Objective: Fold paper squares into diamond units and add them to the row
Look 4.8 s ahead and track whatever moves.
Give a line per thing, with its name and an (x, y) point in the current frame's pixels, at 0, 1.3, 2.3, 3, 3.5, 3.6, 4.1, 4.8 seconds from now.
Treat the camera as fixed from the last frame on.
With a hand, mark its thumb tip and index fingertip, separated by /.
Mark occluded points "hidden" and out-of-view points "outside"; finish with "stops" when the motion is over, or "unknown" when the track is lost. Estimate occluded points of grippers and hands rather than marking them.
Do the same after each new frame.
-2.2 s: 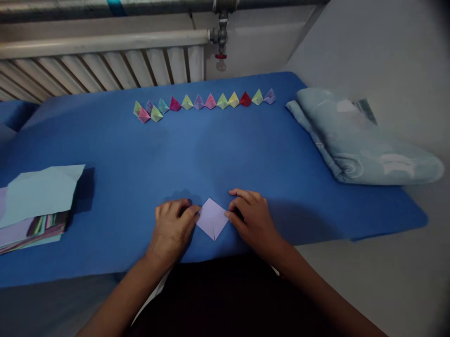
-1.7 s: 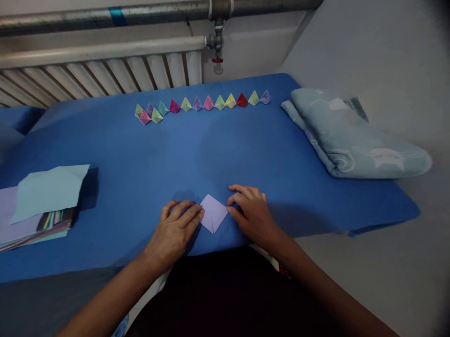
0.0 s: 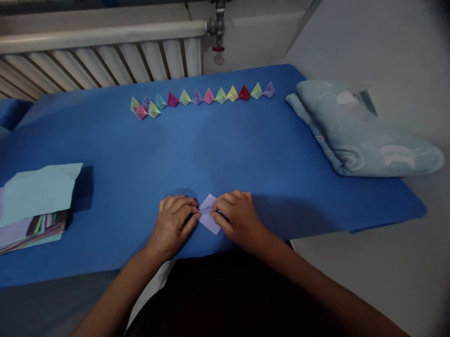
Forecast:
folded lavender origami paper: (210, 213) (211, 213) (212, 217) (213, 209) (217, 199) (219, 201) (212, 200) (216, 216)
left hand: (198, 213)/(199, 212) (199, 209)/(201, 205) (207, 202)/(213, 196) (207, 207)/(199, 210) (213, 205)/(204, 214) (215, 207)/(206, 213) (204, 196)/(205, 201) (203, 223)/(209, 216)
right hand: (212, 212)/(212, 213) (214, 210)/(209, 201) (219, 207)/(210, 199) (240, 201)/(232, 195) (217, 201)/(211, 198) (217, 203)/(212, 202) (218, 198)/(218, 205) (227, 220)/(218, 215)

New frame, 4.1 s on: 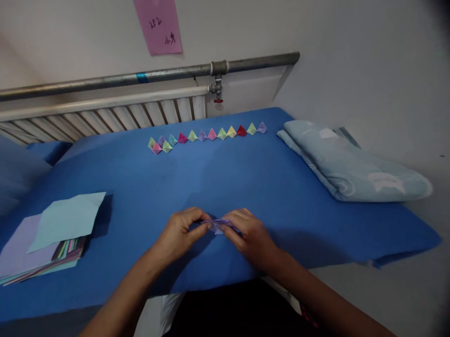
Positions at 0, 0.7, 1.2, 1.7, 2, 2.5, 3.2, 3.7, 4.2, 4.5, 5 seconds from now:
folded lavender origami paper: (217, 225) (221, 242) (219, 233) (218, 234) (217, 233) (218, 234) (218, 234) (220, 232) (217, 230) (216, 229) (214, 237)
left hand: (210, 221)/(211, 225) (210, 249)/(215, 242) (209, 242)/(209, 242) (207, 238)/(207, 243) (207, 238)/(205, 242) (208, 236)/(205, 241) (208, 237)/(204, 241) (214, 248)/(224, 239) (213, 251)/(222, 240) (208, 256)/(222, 242) (190, 263)/(201, 248)
right hand: (223, 223)/(223, 230) (232, 247)/(223, 241) (232, 234)/(231, 238) (232, 231)/(233, 237) (231, 231)/(233, 236) (230, 230)/(234, 236) (230, 231)/(233, 236) (231, 231)/(233, 235) (222, 254)/(214, 235) stops

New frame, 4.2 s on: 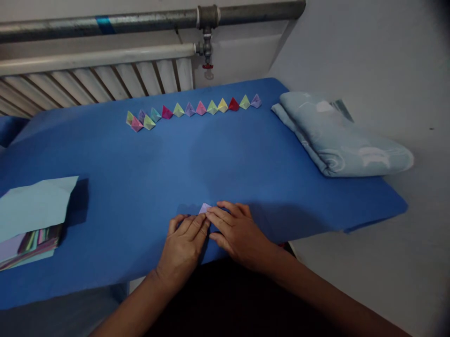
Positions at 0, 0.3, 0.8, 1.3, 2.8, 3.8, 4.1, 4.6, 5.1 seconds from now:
folded lavender origami paper: (206, 211) (206, 210) (203, 218) (212, 215) (216, 200) (212, 207) (212, 209) (211, 209) (216, 216)
left hand: (203, 232)/(212, 220) (198, 236)/(211, 222) (179, 245)/(190, 229) (204, 221)/(215, 205) (210, 204)/(212, 201) (208, 208)/(206, 200) (210, 209)/(204, 196) (214, 212)/(212, 219) (217, 218)/(216, 226)
right hand: (211, 234)/(204, 216) (212, 235)/(206, 215) (211, 236)/(205, 216) (213, 235)/(206, 218) (219, 207)/(218, 204) (223, 205)/(219, 199) (216, 198)/(213, 207) (215, 201)/(214, 207) (214, 201)/(214, 206)

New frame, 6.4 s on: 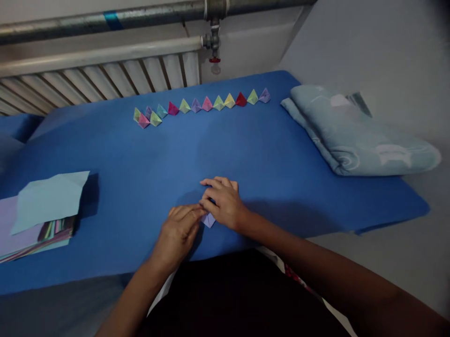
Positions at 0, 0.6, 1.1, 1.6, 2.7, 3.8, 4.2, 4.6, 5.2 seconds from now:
folded lavender origami paper: (209, 217) (210, 211) (209, 212) (209, 211) (209, 212) (210, 212) (211, 214) (209, 214) (212, 198)
left hand: (198, 218)/(209, 213) (201, 220)/(210, 213) (203, 220)/(206, 211) (201, 218)/(207, 212) (200, 207)/(198, 210) (202, 220)/(212, 210) (207, 204)/(208, 208) (203, 205)/(207, 205) (209, 201)/(201, 205)
right hand: (201, 200)/(204, 205) (222, 216)/(212, 214) (218, 222)/(211, 214) (220, 217)/(211, 214) (217, 206)/(218, 210) (218, 207)/(220, 208) (224, 206)/(222, 205) (225, 207)/(222, 204) (215, 205)/(214, 206)

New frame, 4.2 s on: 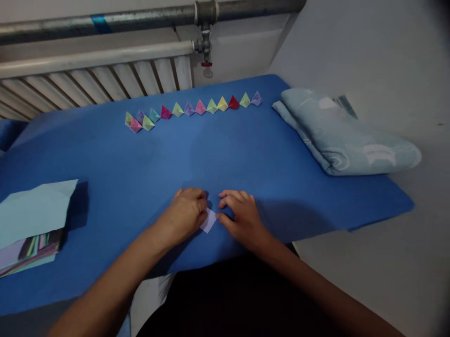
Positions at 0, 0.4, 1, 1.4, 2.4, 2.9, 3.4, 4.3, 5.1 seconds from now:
folded lavender origami paper: (207, 220) (205, 220) (207, 204) (207, 212) (211, 219) (211, 218) (213, 219) (211, 214) (210, 213)
left hand: (203, 210)/(204, 214) (199, 211)/(203, 210) (205, 207)/(196, 212) (201, 212)/(201, 211) (203, 227)/(211, 222) (207, 226)/(213, 225) (205, 227)/(213, 223) (205, 223)/(210, 215) (201, 213)/(200, 216)
right hand: (220, 211)/(219, 210) (221, 212)/(218, 209) (211, 211)/(210, 212) (212, 213)/(219, 225) (221, 223)/(213, 218) (225, 225)/(210, 219) (223, 225)/(216, 221) (221, 219)/(217, 220) (220, 214)/(220, 219)

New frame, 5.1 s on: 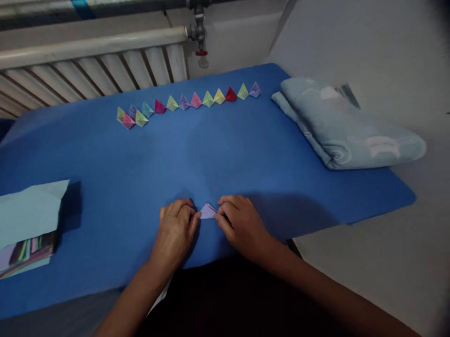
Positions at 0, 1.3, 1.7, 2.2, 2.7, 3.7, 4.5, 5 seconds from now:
folded lavender origami paper: (207, 212) (208, 212) (208, 212) (209, 214) (208, 218) (214, 211) (217, 220) (218, 230)
left hand: (197, 211)/(197, 214) (207, 225)/(211, 216) (209, 230)/(213, 216) (211, 234)/(213, 218) (211, 235)/(212, 218) (208, 213)/(210, 213) (212, 217)/(212, 211) (212, 235)/(211, 224)
right hand: (218, 212)/(218, 217) (217, 212)/(219, 216) (218, 213)/(220, 213) (220, 218)/(213, 210) (213, 224)/(205, 208) (238, 210)/(229, 203) (223, 220)/(213, 215) (228, 231)/(218, 229)

